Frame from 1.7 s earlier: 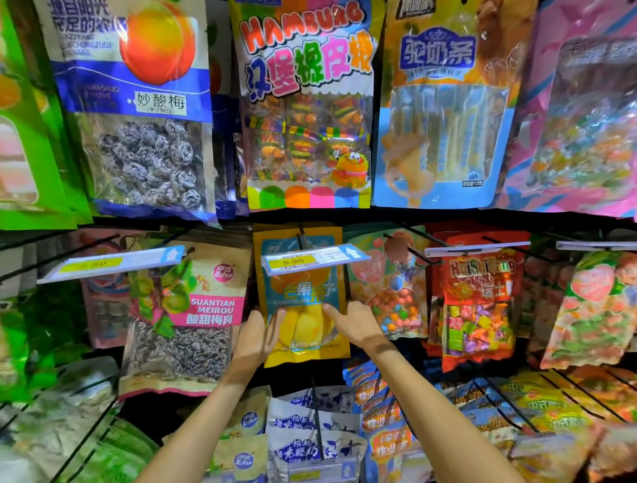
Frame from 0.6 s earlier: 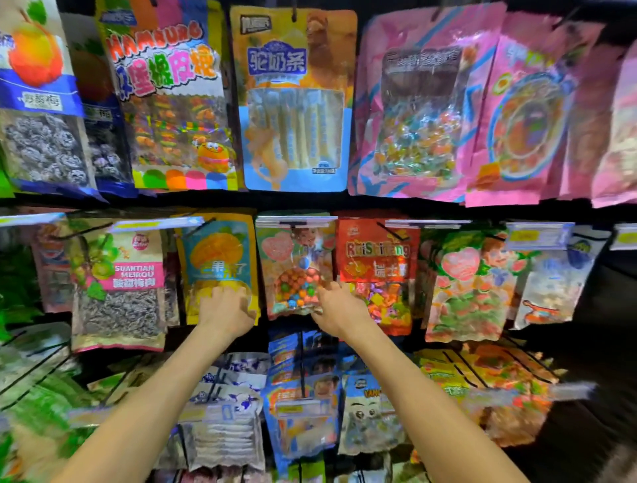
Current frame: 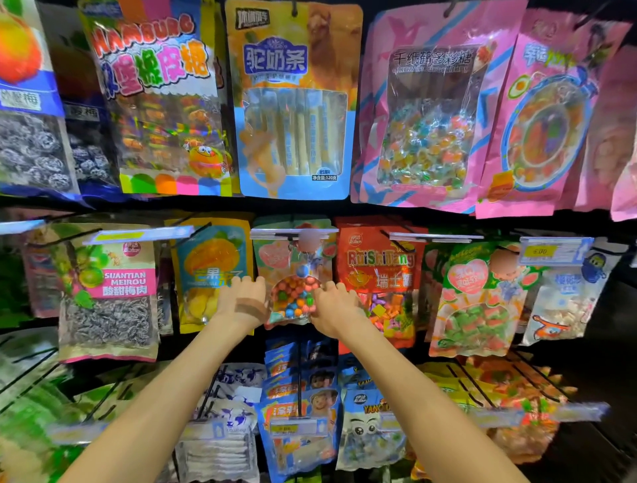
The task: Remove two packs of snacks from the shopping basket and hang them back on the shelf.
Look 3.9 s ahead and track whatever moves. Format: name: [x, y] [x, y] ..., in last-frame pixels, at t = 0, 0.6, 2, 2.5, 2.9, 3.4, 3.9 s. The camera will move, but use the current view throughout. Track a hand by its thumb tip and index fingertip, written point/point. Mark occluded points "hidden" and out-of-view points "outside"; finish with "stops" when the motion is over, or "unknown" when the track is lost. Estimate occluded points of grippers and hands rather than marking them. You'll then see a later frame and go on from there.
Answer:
left hand: [266, 294]/[255, 280] [267, 284]/[254, 296] [261, 280]/[255, 290] [263, 285]/[257, 296] [267, 284]/[259, 298] [268, 285]/[260, 298] [272, 292]/[256, 292]
right hand: [311, 314]/[321, 294] [315, 304]/[326, 280] [304, 270]/[320, 297] [306, 274]/[313, 300] [307, 290]/[321, 301] [309, 291]/[321, 302] [308, 304]/[323, 303]

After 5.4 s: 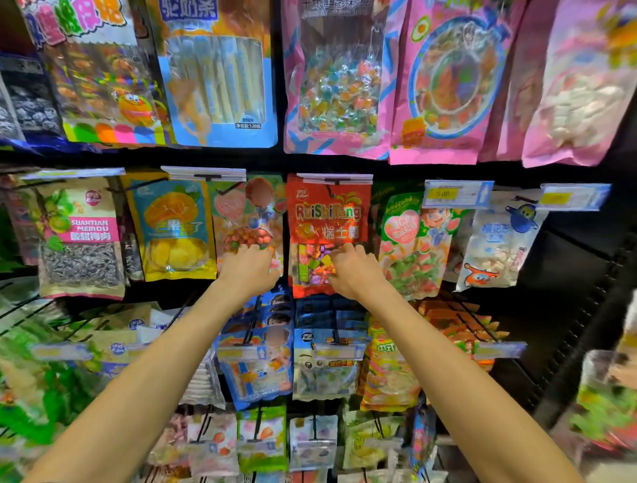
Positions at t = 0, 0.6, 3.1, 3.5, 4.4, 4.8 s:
left hand: [276, 267]/[266, 251] [286, 248]/[273, 237] [295, 197]/[298, 195] [301, 225]/[297, 241] [304, 245]/[289, 231] [305, 245]/[294, 241]
right hand: [327, 273]/[336, 257] [354, 260]/[369, 245] unknown

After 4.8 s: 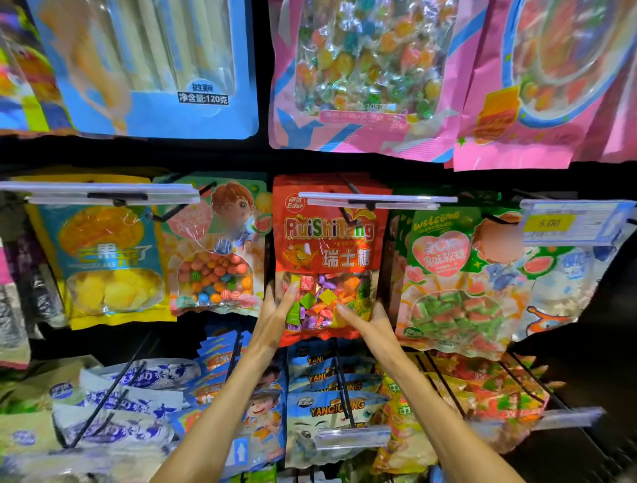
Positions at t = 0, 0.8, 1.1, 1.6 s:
left hand: [301, 279]/[283, 268] [294, 276]/[277, 265] [293, 278]/[275, 276] [295, 296]/[287, 284]
right hand: [339, 300]/[368, 290] [333, 292]/[373, 290] [336, 297]/[377, 295] [333, 313]/[374, 300]

